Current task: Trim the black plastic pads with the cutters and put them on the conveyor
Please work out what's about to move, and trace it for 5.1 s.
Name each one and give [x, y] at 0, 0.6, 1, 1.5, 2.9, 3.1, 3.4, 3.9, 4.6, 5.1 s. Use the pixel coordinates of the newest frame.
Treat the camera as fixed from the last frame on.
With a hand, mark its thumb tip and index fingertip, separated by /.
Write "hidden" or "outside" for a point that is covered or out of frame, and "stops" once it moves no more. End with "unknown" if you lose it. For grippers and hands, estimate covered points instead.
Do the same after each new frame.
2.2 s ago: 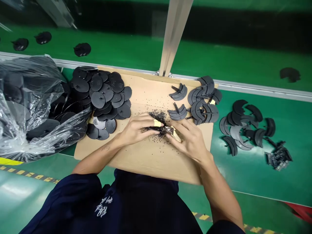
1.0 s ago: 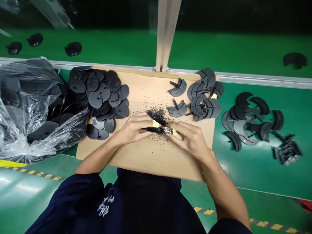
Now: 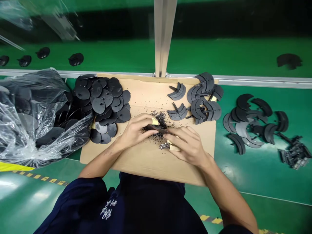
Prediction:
yellow-handled cutters: [169, 146] [175, 136] [173, 137] [172, 138] [174, 133] [172, 135] [171, 136] [182, 135] [196, 128] [192, 131]
assembled black plastic pad: [156, 129] [159, 133] [160, 136] [161, 138] [114, 56] [122, 54] [105, 58] stops
curved black plastic piece: [178, 113] [178, 113] [178, 113] [178, 113] [178, 113] [178, 113] [179, 113] [169, 121] [179, 122] [177, 127]
black plastic disc: hidden hidden hidden hidden hidden hidden hidden hidden [147, 106] [167, 124]
left hand: [158, 131]/[160, 123] [158, 131]/[165, 129] [159, 134]/[165, 131] [159, 136]/[167, 132] [121, 60]/[118, 59] [132, 63]/[125, 64] [180, 110]/[179, 112] [160, 119]/[160, 119] [145, 107]/[143, 99] [169, 125]/[167, 122]
right hand: [166, 145]/[161, 136] [173, 134]/[168, 125] [171, 135]/[167, 126] [170, 136]/[167, 128] [174, 131]/[170, 124] [172, 133]/[170, 124] [171, 135]/[167, 128] [182, 130]/[174, 126] [181, 124]/[184, 128] [178, 130]/[176, 125]

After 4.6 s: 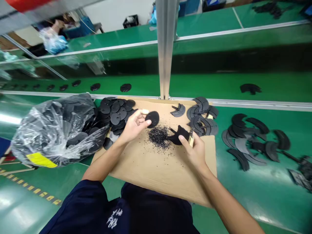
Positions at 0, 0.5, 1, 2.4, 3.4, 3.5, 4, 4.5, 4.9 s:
yellow-handled cutters: [191, 138] [188, 141] [187, 144] [183, 148] [176, 141] [175, 142] stops
curved black plastic piece: [179, 136] [177, 139] [174, 142] [170, 143] [160, 140] [159, 140] [158, 141] [160, 144] [161, 140]
black plastic disc: [152, 119] [169, 134] [166, 139] [161, 139] [154, 137] [153, 137] [153, 138] [155, 142] [156, 137]
left hand: [151, 120]/[149, 114] [169, 135]/[168, 133] [169, 140]/[172, 130] [169, 143]/[174, 134] [164, 142]/[166, 136] [163, 143]/[166, 136] [162, 145]/[165, 138] [163, 145]/[167, 140] [162, 140]/[163, 134]
right hand: [179, 134]/[182, 139] [175, 138]/[175, 136] [175, 138]/[177, 139] [172, 143]/[172, 142] [173, 141]/[172, 139] [172, 142]/[170, 139] [173, 141]/[173, 143] [178, 142]/[176, 143] [169, 143]/[167, 138]

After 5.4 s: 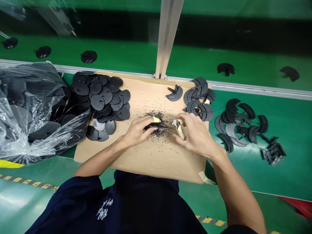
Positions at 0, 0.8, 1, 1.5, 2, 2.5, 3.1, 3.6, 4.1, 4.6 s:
yellow-handled cutters: [179, 129] [174, 132] [174, 133] [180, 126] [174, 132] [181, 129] [194, 133] [192, 134] [186, 131] [186, 130]
curved black plastic piece: [160, 126] [163, 132] [164, 133] [157, 112] [132, 56] [106, 56] stops
black plastic disc: [155, 125] [159, 132] [160, 133] [153, 112] [134, 55] [103, 56] stops
curved black plastic piece: [175, 94] [175, 94] [175, 94] [175, 94] [175, 94] [175, 94] [174, 130] [174, 132] [171, 129] [171, 129]
left hand: [156, 127]/[161, 121] [155, 131]/[164, 126] [158, 133]/[166, 128] [151, 105]/[154, 106] [138, 58]/[134, 63] [176, 92]/[175, 95] [177, 133]/[172, 132] [174, 136]/[172, 130] [165, 127]/[163, 124] [122, 91]/[126, 90]
right hand: [174, 131]/[172, 119] [176, 126]/[169, 124] [176, 129]/[169, 129] [180, 125]/[173, 120] [175, 132]/[171, 127] [182, 127]/[177, 119] [178, 132]/[183, 130] [176, 133]/[179, 130] [171, 130]/[175, 129] [172, 128]/[183, 133]

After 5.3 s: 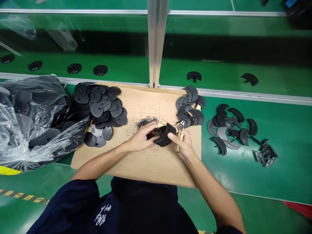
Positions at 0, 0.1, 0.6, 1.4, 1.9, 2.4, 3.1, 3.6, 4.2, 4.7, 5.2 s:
yellow-handled cutters: [180, 133] [180, 133] [175, 133] [173, 140] [172, 142] [171, 139] [163, 133] [166, 130] [162, 138] [165, 135] [164, 134]
curved black plastic piece: [166, 135] [165, 135] [165, 133] [160, 135] [158, 137] [158, 134] [145, 133] [146, 133] [151, 131] [153, 135] [151, 135]
black plastic disc: [154, 134] [154, 124] [156, 130] [150, 134] [149, 136] [148, 134] [140, 133] [141, 133] [146, 130] [148, 135] [147, 135]
left hand: [160, 134]/[165, 129] [155, 124]/[156, 121] [158, 129]/[160, 120] [160, 137]/[163, 128] [160, 141]/[163, 131] [156, 137]/[161, 129] [151, 136]/[154, 130] [152, 136]/[155, 130] [151, 132]/[153, 127] stops
right hand: [168, 132]/[171, 132] [168, 131]/[173, 134] [162, 130]/[168, 133] [161, 136]/[162, 136] [162, 138]/[161, 137] [161, 136]/[160, 133] [163, 131]/[162, 132] [169, 128]/[165, 129] [161, 133]/[157, 135] [167, 131]/[162, 131] [166, 130]/[163, 131]

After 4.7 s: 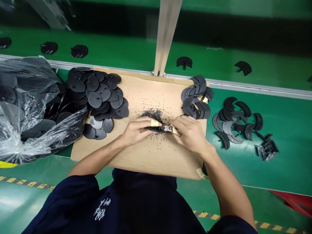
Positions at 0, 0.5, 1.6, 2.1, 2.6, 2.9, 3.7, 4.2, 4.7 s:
yellow-handled cutters: [171, 129] [170, 129] [172, 128] [171, 132] [175, 132] [179, 130] [185, 119] [189, 121] [182, 125]
curved black plastic piece: [160, 130] [160, 131] [123, 40] [97, 46] stops
black plastic disc: [156, 130] [155, 130] [119, 42] [95, 47] stops
curved black plastic piece: [184, 62] [184, 62] [184, 62] [184, 62] [148, 54] [114, 47] [172, 122] [177, 122] [174, 124]
black plastic disc: hidden hidden hidden hidden hidden hidden hidden [121, 70] [161, 122]
left hand: [157, 129]/[162, 124] [156, 129]/[162, 123] [121, 56]/[122, 52] [171, 55]/[167, 54] [153, 38]/[151, 37] [111, 43]/[107, 42] [151, 105]/[152, 100] [124, 74]/[128, 71] [164, 118]/[166, 109]
right hand: [174, 125]/[168, 125] [173, 124]/[169, 125] [172, 127]/[171, 125] [171, 133]/[171, 130] [180, 127]/[171, 126] [173, 128]/[167, 123] [169, 116]/[168, 113] [175, 117]/[173, 113] [169, 122]/[167, 120]

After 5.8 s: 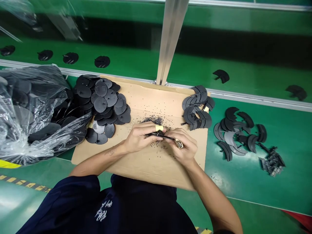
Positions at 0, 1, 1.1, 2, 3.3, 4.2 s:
yellow-handled cutters: [179, 144] [169, 137] [169, 137] [167, 135] [172, 135] [170, 130]
curved black plastic piece: [165, 136] [155, 136] [154, 137] [155, 139] [160, 136] [154, 127]
black plastic disc: [155, 134] [150, 136] [149, 137] [150, 139] [155, 134] [149, 127]
left hand: [163, 138]/[167, 131] [161, 142]/[161, 134] [161, 144]/[161, 135] [161, 143]/[161, 135] [154, 133]/[161, 132] [153, 130]/[157, 126]
right hand: [165, 137]/[165, 137] [170, 135]/[166, 135] [169, 135]/[166, 135] [174, 132]/[169, 134] [174, 133]/[171, 133] [178, 128]/[173, 129]

